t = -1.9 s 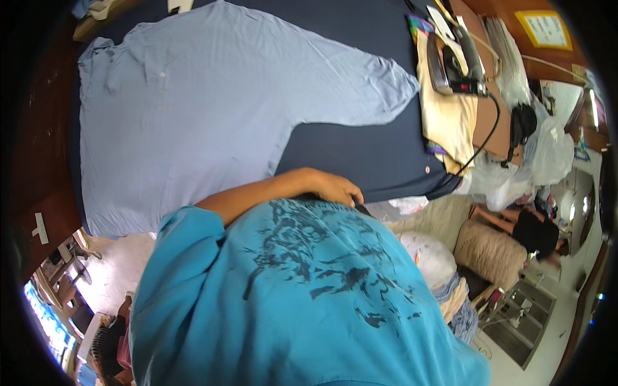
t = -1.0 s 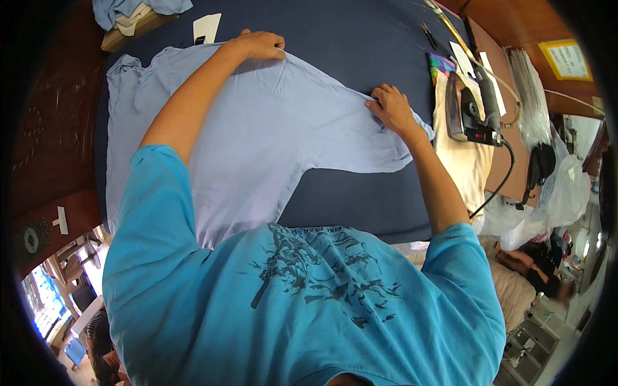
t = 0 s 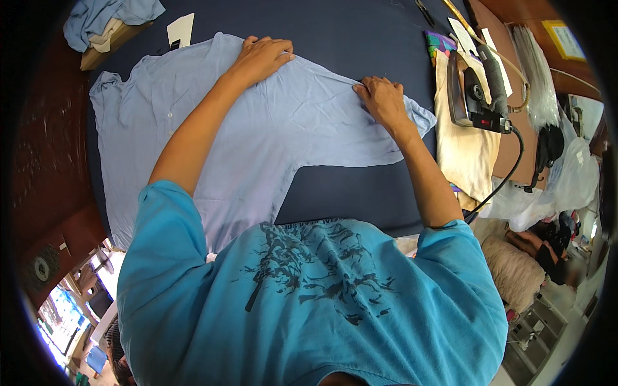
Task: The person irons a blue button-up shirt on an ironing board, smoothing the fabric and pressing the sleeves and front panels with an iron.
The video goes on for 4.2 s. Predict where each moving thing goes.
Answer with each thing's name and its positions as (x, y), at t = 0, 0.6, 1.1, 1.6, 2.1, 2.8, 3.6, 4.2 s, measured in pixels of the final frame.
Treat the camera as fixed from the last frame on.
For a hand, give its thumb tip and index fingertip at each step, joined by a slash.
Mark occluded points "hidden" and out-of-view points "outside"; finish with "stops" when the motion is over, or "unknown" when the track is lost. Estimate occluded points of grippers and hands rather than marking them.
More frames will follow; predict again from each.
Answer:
light blue button-up shirt: (230, 130) (235, 127) (215, 123) (219, 120) (215, 120) (214, 127) (209, 121) (206, 126)
left hand: (290, 56)/(287, 56) (281, 47)/(290, 26) (345, 92)/(346, 75) (349, 110)/(351, 92) (349, 123)/(355, 102) (354, 166)/(362, 153) (302, 58)/(303, 48) (318, 90)/(314, 64)
right hand: (355, 88)/(364, 84) (359, 70)/(364, 62) (354, 142)/(360, 127) (345, 170)/(348, 166) (358, 83)/(361, 79) (362, 81)/(366, 75) (340, 105)/(342, 81) (450, 71)/(461, 56)

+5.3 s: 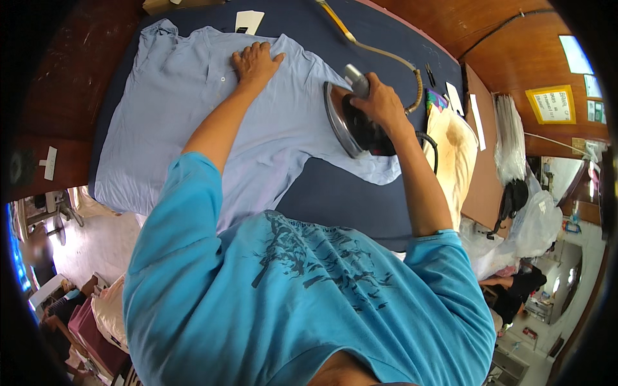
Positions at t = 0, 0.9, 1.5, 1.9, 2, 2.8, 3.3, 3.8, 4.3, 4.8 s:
light blue button-up shirt: (241, 125) (238, 121) (241, 123) (229, 117) (227, 118) (226, 119) (227, 115) (227, 116) (233, 119) (233, 119)
steam iron with grey handle: (357, 118) (342, 100) (338, 103) (339, 101) (339, 100) (347, 137) (334, 113) (333, 111) (354, 117) (379, 143)
left hand: (281, 56)/(266, 49) (264, 54)/(255, 56) (263, 51)/(254, 53) (293, 85)/(291, 77) (292, 87)/(290, 83) (287, 85)/(287, 79) (291, 86)/(290, 81) (290, 86)/(288, 83) (309, 77)/(308, 64) (332, 132)/(342, 119)
right hand: (352, 99)/(364, 81) (332, 65)/(350, 67) (326, 71)/(344, 70) (326, 69)/(343, 70) (327, 66)/(345, 67) (337, 111)/(355, 108) (327, 79)/(345, 82) (325, 78)/(344, 78) (349, 94)/(364, 84) (384, 120)/(394, 113)

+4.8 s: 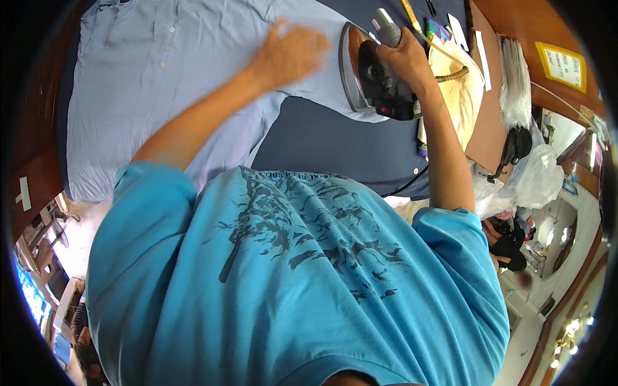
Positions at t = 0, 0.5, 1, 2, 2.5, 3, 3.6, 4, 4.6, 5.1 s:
light blue button-up shirt: (193, 72) (190, 75) (192, 69) (146, 110) (127, 128) (142, 205) (35, 158) (165, 78) (165, 89) (134, 83)
steam iron with grey handle: (375, 75) (368, 84) (319, 68) (456, 98) (465, 107) stops
left hand: (316, 63)/(326, 47) (290, 100)/(291, 96) (275, 109)/(272, 106) (140, 158)/(142, 143) (167, 161)/(161, 140) (194, 343)/(193, 312) (45, 263)/(42, 262) unknown
right hand: (379, 47)/(391, 40) (370, 62)/(378, 51) (306, 37)/(326, 26) (466, 80)/(470, 67) (462, 55)/(469, 44) (133, 49)/(158, 36) unknown

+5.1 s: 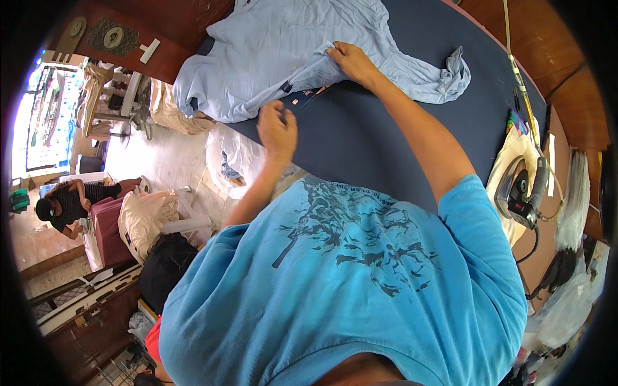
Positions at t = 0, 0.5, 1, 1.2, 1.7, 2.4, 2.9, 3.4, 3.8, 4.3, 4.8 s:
light blue button-up shirt: (285, 53) (293, 47) (309, 69) (309, 67) (320, 78) (306, 62) (319, 57) (335, 58) (337, 56) (324, 55) (328, 63)
left hand: (290, 113)/(281, 103) (288, 97)/(290, 93) (306, 127)/(294, 110) (332, 131)/(328, 110) (290, 135)/(288, 116) (396, 77)/(396, 70) (423, 85)/(419, 78) (436, 81)/(426, 77) (432, 79)/(425, 73) (400, 72)/(389, 69) (423, 118)/(425, 103)
right hand: (326, 50)/(332, 57) (331, 48)/(338, 57) (442, 63)/(451, 56) (444, 73)/(452, 70) (466, 158)/(488, 153) (454, 100)/(458, 95) (425, 134)/(425, 132) (428, 147)/(428, 144) (437, 95)/(436, 93) (424, 100)/(422, 90) (449, 91)/(448, 81)

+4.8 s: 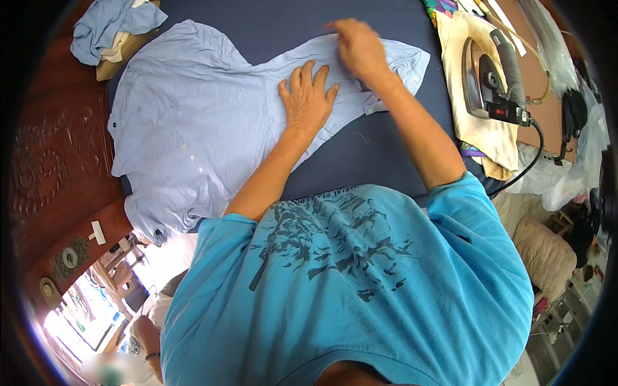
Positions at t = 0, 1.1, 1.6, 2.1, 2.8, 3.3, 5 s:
light blue button-up shirt: (208, 125) (203, 136) (211, 130) (213, 126) (227, 107) (238, 103) (206, 125)
steam iron with grey handle: (492, 82) (492, 82) (492, 82) (492, 82) (492, 82) (492, 82) (343, 86)
left hand: (335, 86)/(326, 69) (310, 89)/(300, 61) (322, 136)/(311, 102) (341, 82)/(342, 61) (323, 27)/(319, 16) (322, 20)/(323, 7) (275, 53)/(271, 48)
right hand: (339, 36)/(330, 26) (330, 68)/(321, 48) (330, 75)/(320, 51) (364, 112)/(365, 109) (357, 117)/(354, 114) (357, 119)/(356, 112) (322, 45)/(339, 26)

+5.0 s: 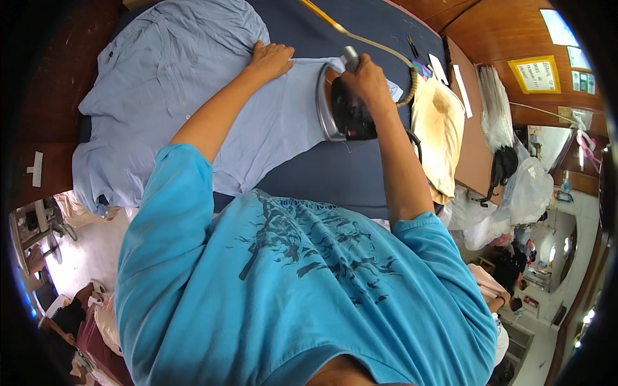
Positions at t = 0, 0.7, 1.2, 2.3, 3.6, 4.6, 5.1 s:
light blue button-up shirt: (193, 101) (177, 105) (179, 93) (193, 124) (401, 174) stops
steam iron with grey handle: (346, 104) (332, 131) (330, 90) (313, 115) (426, 122) (446, 146) (446, 146)
left hand: (290, 62)/(287, 57) (293, 63)/(287, 57) (281, 61)/(274, 55) (258, 172)/(269, 160) (296, 141)/(302, 116) (307, 131)/(316, 107) (336, 163)/(338, 144)
right hand: (344, 69)/(358, 61) (325, 100)/(343, 96) (326, 57)/(341, 52) (305, 80)/(318, 77) (433, 107)/(443, 102) (338, 299)/(340, 297) (363, 311)/(364, 309)

